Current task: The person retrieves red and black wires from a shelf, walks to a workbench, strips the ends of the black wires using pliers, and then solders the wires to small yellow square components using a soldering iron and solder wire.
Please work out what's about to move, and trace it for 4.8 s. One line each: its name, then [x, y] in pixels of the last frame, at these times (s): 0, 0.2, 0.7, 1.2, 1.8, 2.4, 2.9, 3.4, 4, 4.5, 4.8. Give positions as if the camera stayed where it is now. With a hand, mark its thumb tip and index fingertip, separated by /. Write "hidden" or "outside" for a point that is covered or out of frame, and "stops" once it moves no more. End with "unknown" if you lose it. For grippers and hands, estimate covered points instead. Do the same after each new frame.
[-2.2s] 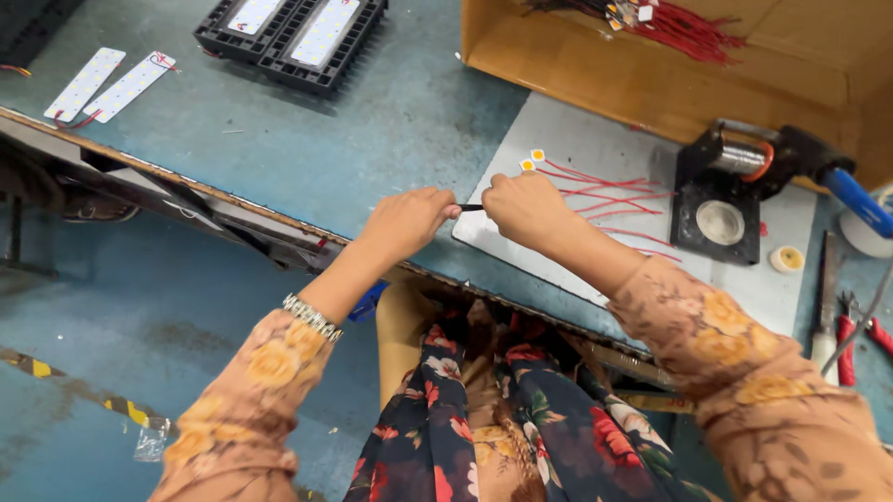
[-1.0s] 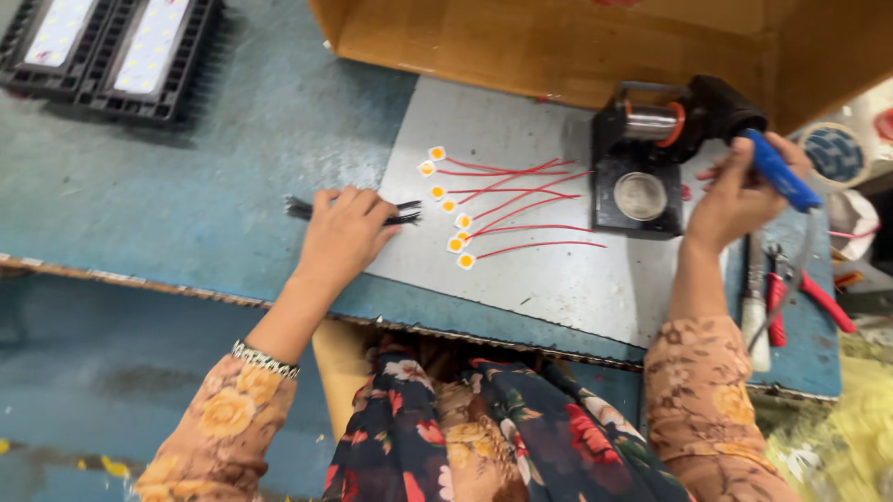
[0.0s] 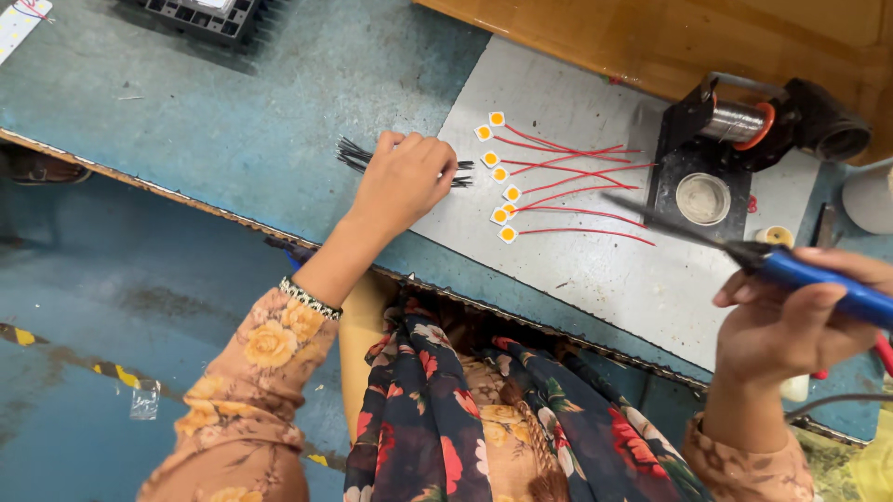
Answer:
blue soldering iron: [795, 272] [743, 276] [612, 272] [577, 261] [558, 256] [598, 266] [649, 269] [674, 269] [590, 241] [560, 232] [553, 229]
single black wire: hidden [412, 225] [425, 236] [424, 240] [425, 242] [425, 242] [430, 254] [435, 248] stops
left hand: [448, 167]/[443, 167] [468, 222]/[463, 217] [483, 245]/[478, 237] [483, 244]/[478, 239] [482, 247]/[479, 240] [482, 246]/[479, 239] [488, 268]/[481, 249] [441, 173]/[437, 172] [473, 231]/[467, 224] stops
right hand: [830, 300]/[804, 267] [781, 298]/[754, 272] [608, 284]/[621, 260] [575, 275]/[588, 253] [560, 275]/[571, 255] [600, 279]/[615, 257] [645, 282]/[665, 259] [674, 283]/[695, 256] [586, 256]/[598, 233] [560, 249]/[573, 231] [555, 248]/[569, 229]

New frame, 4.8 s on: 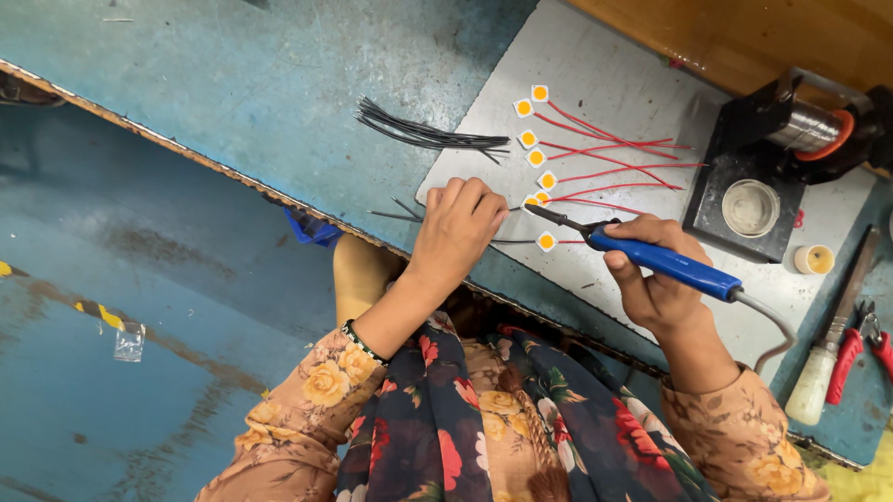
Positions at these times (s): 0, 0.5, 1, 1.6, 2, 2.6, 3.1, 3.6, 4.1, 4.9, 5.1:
blue soldering iron: [635, 250] [627, 252] [627, 255] [723, 260] [738, 270] [731, 269] [655, 228] [632, 224] [625, 223] [643, 224] [635, 221]
yellow LED chip with red wire: [532, 204] [532, 204] [532, 204] [538, 230] [539, 215] stops
left hand: [503, 217]/[500, 209] [505, 218]/[502, 210] [506, 216]/[500, 210] [514, 236]/[512, 225] [497, 174]/[496, 156] [483, 139]/[484, 130] [508, 191]/[504, 186] stops
right hand: [602, 249]/[620, 230] [590, 252]/[606, 232] [590, 251]/[605, 229] [696, 266]/[716, 233] [713, 274]/[729, 247] [705, 271]/[720, 247] [620, 228]/[633, 207] [598, 224]/[613, 205] [589, 225]/[605, 206] [608, 223]/[621, 205] [600, 221]/[613, 206]

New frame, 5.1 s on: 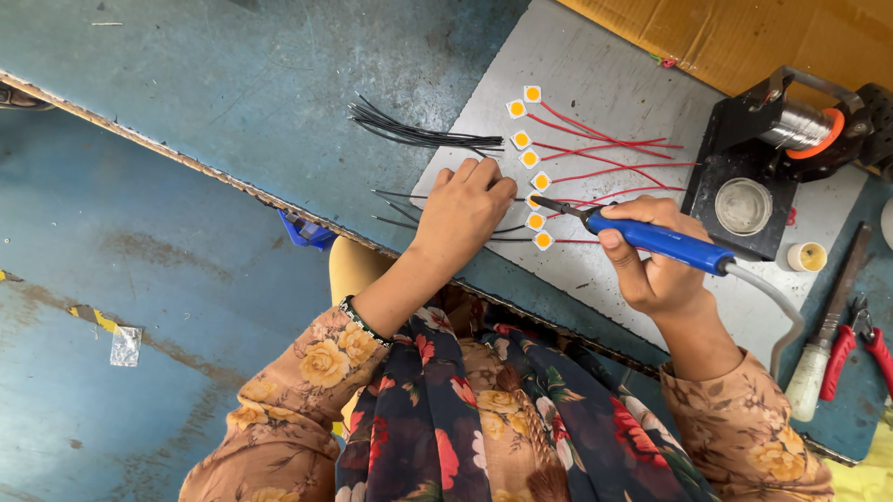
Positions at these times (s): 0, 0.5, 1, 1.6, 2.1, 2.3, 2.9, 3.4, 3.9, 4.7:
blue soldering iron: [633, 231] [622, 229] [637, 231] [671, 232] [749, 236] [801, 248] [807, 269] [759, 265] [664, 245] [643, 240]
single black wire: [449, 197] [448, 198] [447, 199] [451, 198] [467, 216] stops
single black wire: hidden hidden hidden hidden hidden hidden hidden [438, 175] [438, 206] [441, 206]
yellow LED chip with red wire: [534, 201] [534, 201] [534, 201] [535, 206] [554, 225] stops
yellow LED chip with red wire: [541, 181] [541, 181] [541, 181] [541, 181] [543, 181] [532, 189] [533, 199] stops
left hand: [507, 201]/[503, 195] [507, 201]/[501, 196] [506, 202]/[503, 196] [508, 206]/[505, 200] [538, 191]/[540, 171] [521, 203]/[527, 180] [475, 135]/[472, 133] [500, 189]/[500, 182] [504, 209]/[502, 202] [505, 210]/[505, 204]
right hand: [599, 231]/[612, 216] [586, 229]/[600, 212] [599, 230]/[612, 213] [637, 227]/[653, 209] [726, 236]/[745, 214] [783, 247]/[797, 227] [787, 266]/[802, 246] [741, 273]/[750, 238] [628, 246]/[640, 226] [604, 242]/[616, 222]

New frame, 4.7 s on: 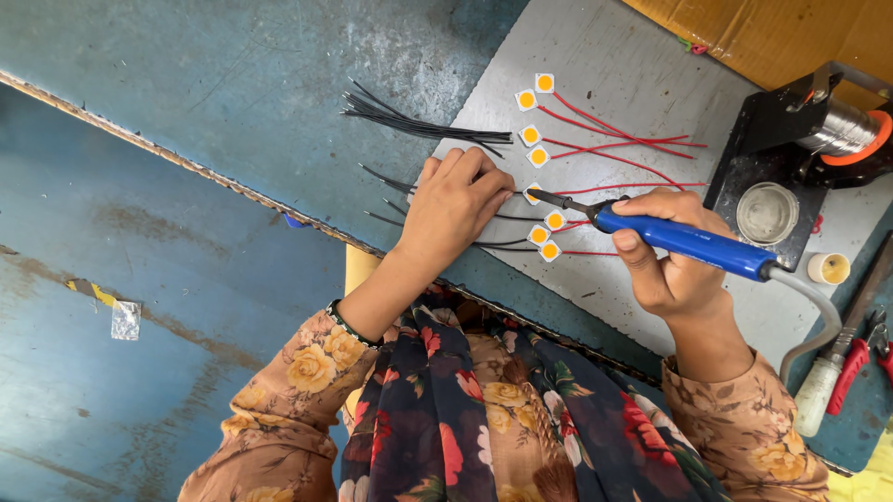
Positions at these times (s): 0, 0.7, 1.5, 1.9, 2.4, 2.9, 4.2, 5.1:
blue soldering iron: [653, 231] [638, 230] [622, 237] [639, 232] [722, 230] [765, 239] [780, 239] [787, 210]
single black wire: [440, 190] [441, 190] [440, 189] [439, 187] [443, 190] [453, 208] stops
yellow LED chip with red wire: [533, 194] [533, 194] [533, 194] [533, 194] [537, 197] [550, 211] stops
left hand: [507, 194]/[506, 188] [510, 193]/[507, 186] [505, 190]/[502, 190] [504, 187]/[501, 187] [508, 189]/[505, 184] [473, 147]/[473, 133] [465, 92]/[462, 91] [498, 142]/[494, 132]
right hand: [611, 233]/[625, 211] [600, 230]/[618, 207] [581, 238]/[598, 217] [599, 231]/[617, 209] [690, 225]/[703, 210] [737, 238]/[747, 219] [747, 233]/[763, 211] [770, 212]/[764, 194]

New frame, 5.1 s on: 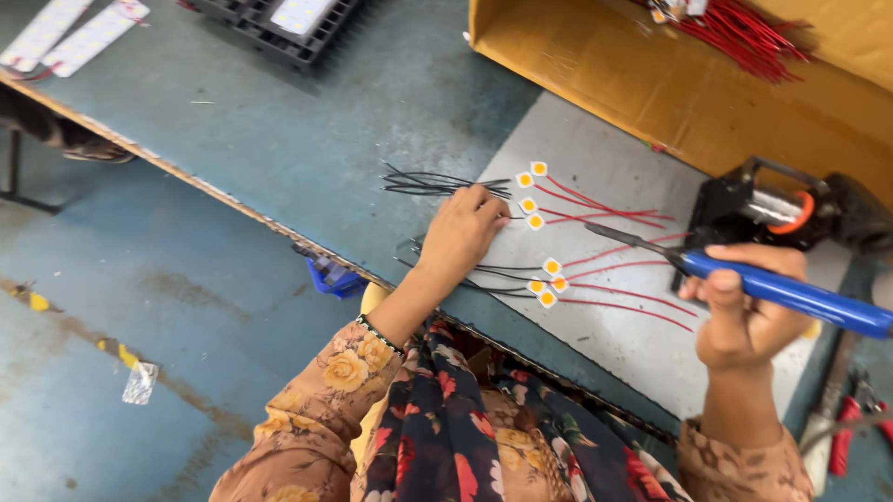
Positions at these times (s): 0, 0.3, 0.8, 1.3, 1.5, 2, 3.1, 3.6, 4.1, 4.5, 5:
blue soldering iron: [739, 276] [682, 247] [610, 240] [610, 239] [611, 238] [606, 239] [597, 243] [609, 241] [598, 241] [592, 244] [638, 248]
single black wire: [458, 227] [458, 235] stops
right hand: [723, 276]/[723, 265] [657, 243]/[662, 229] [581, 240]/[592, 227] [583, 238]/[593, 225] [583, 238]/[593, 225] [579, 239]/[589, 226] [570, 244]/[582, 233] [581, 239]/[592, 228] [574, 242]/[585, 229] [567, 246]/[579, 235] [617, 247]/[625, 234]

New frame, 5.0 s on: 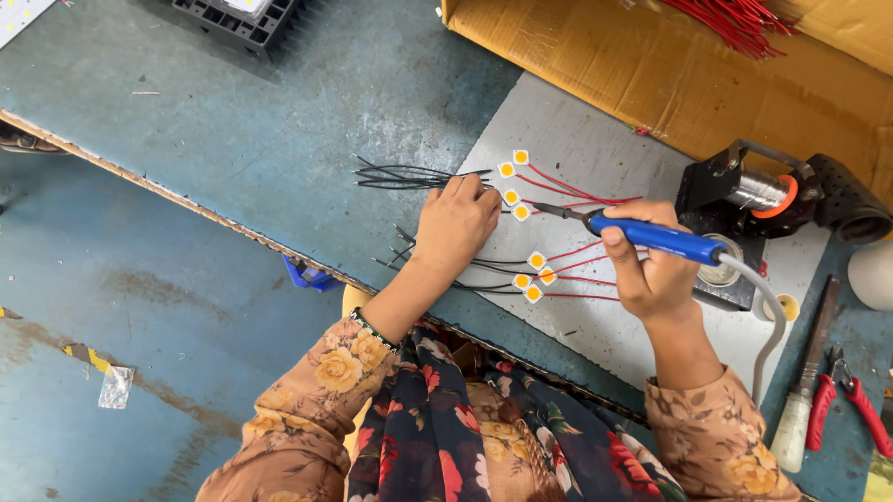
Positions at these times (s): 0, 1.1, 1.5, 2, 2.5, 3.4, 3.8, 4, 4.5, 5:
blue soldering iron: [628, 230] [783, 321] [826, 343] [886, 346] [879, 332] [626, 259] [605, 254] stops
single black wire: [446, 229] [457, 211] [455, 200] [446, 208] [450, 213] [444, 231] [446, 240] stops
yellow LED chip with red wire: [520, 212] [535, 216] [531, 202] [523, 210] [528, 223] [522, 230] stops
left hand: [497, 210]/[490, 207] [498, 218]/[497, 209] [489, 204]/[489, 198] [490, 206]/[489, 201] [499, 215]/[498, 210] [494, 230]/[489, 223] [501, 238]/[494, 230] stops
right hand: [607, 230]/[615, 216] [777, 324]/[769, 296] [825, 351]/[813, 325] outside/[881, 322] [879, 338]/[863, 308] [593, 269]/[605, 247] [573, 260]/[586, 242] [566, 262]/[579, 241] [566, 264]/[578, 243] [568, 257]/[577, 240]

